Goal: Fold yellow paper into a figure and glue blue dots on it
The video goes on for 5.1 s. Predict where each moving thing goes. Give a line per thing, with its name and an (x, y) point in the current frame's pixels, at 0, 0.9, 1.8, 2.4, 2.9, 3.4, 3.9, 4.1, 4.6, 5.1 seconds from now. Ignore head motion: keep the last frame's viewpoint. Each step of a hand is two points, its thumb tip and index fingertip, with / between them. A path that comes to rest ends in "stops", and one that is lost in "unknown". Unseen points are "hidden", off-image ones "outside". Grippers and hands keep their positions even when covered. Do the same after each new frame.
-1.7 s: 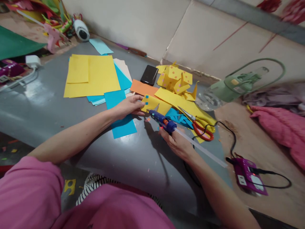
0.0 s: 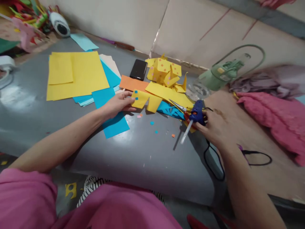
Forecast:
folded yellow paper with blue dots: (146, 101) (146, 100) (145, 99) (142, 96) (142, 95) (146, 98) (146, 99) (146, 98) (143, 101) (142, 102)
small blue paper dot: (156, 132) (156, 132) (154, 131) (140, 105) (139, 104) (139, 105) (139, 105) (139, 104) (135, 105) (133, 107)
left hand: (136, 99)/(137, 97) (135, 97)/(136, 94) (135, 97)/(136, 95) (137, 97)/(139, 96) (137, 97)/(139, 95) (137, 98)/(138, 95) (137, 98)/(138, 96) (137, 98)/(138, 95) (131, 90)/(132, 93) (136, 99)/(132, 90)
right hand: (187, 118)/(197, 119) (157, 131)/(155, 131) (156, 130)/(156, 132) (143, 103)/(141, 105) (144, 104)/(139, 103) (144, 111)/(139, 105) (143, 111)/(139, 105) (142, 112)/(138, 105) (173, 111)/(168, 107) (179, 110)/(173, 106)

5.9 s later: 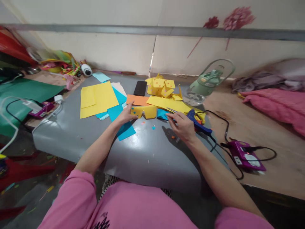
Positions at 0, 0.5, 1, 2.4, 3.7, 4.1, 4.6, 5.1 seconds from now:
blue hot glue gun: (195, 120) (195, 120) (195, 120) (198, 119) (158, 118) stops
left hand: (139, 118)/(135, 99) (137, 115)/(134, 102) (140, 118)/(137, 102) (137, 100)/(140, 105) (143, 110)/(145, 111) stops
right hand: (168, 117)/(165, 115) (174, 117)/(170, 115) (174, 117)/(170, 115) (195, 126)/(198, 122) (155, 122)/(158, 123) stops

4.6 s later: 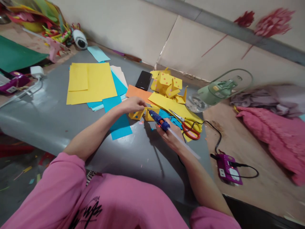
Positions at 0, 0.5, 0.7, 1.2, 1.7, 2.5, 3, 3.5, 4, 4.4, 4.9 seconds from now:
blue hot glue gun: (160, 121) (160, 121) (160, 121) (160, 121) (160, 122) (161, 121) (193, 128) (192, 130) stops
small blue paper dot: (152, 130) (152, 130) (152, 130) (152, 130) (152, 130) (152, 130) (152, 130) (152, 130) (152, 130) (155, 125) (154, 118)
right hand: (156, 124)/(159, 126) (157, 125)/(158, 126) (157, 125)/(159, 125) (157, 125)/(159, 126) (157, 126)/(159, 127) (159, 125)/(160, 125) (188, 133)/(196, 134) (158, 131)/(158, 132) (153, 131)/(153, 131) (155, 125)/(155, 128) (155, 117)/(155, 120)

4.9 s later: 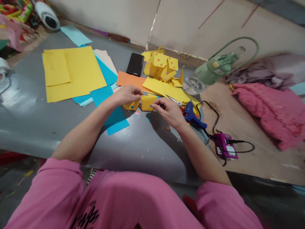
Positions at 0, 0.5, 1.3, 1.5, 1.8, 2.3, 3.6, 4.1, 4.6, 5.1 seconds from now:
blue hot glue gun: (191, 114) (191, 114) (191, 114) (191, 114) (191, 114) (191, 114) (190, 111) (222, 103) (161, 117) (159, 116)
small blue paper dot: (151, 106) (145, 99) (145, 100) (145, 99) (145, 100) (144, 100) (143, 96) (143, 96) (144, 99) (145, 100)
left hand: (139, 96)/(142, 97) (140, 97)/(142, 98) (140, 98)/(142, 100) (140, 99)/(142, 100) (140, 99)/(142, 101) (140, 99)/(142, 100) (144, 92)/(143, 98) (140, 102)/(142, 97) stops
right hand: (151, 105)/(152, 108) (147, 98)/(147, 101) (152, 105)/(145, 100) (151, 105)/(143, 100) (150, 107)/(143, 100) (148, 107)/(142, 100) (186, 118)/(191, 105) (204, 109)/(202, 101) (155, 123)/(158, 106) (154, 122)/(157, 105)

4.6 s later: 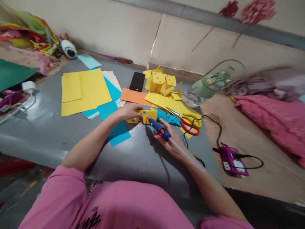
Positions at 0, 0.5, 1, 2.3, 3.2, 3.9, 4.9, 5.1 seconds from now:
blue hot glue gun: (160, 129) (158, 129) (159, 129) (159, 129) (160, 129) (186, 124) stops
right hand: (154, 135)/(157, 119) (153, 134)/(156, 118) (154, 135)/(157, 118) (154, 135)/(159, 118) (155, 135)/(159, 118) (188, 130)/(191, 113) (151, 127)/(149, 128) (152, 130)/(150, 131)

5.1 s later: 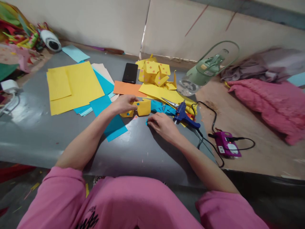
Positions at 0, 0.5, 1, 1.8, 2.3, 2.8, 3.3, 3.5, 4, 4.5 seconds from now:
small blue paper dot: (147, 122) (148, 124) (146, 110) (142, 108) stops
right hand: (148, 122)/(147, 123) (149, 123)/(149, 125) (148, 110)/(149, 112) (144, 106)/(145, 109) (147, 114)/(142, 111) (146, 115)/(140, 108) (145, 116)/(140, 108) (146, 115)/(140, 108) (146, 116)/(140, 108) (148, 116)/(142, 109)

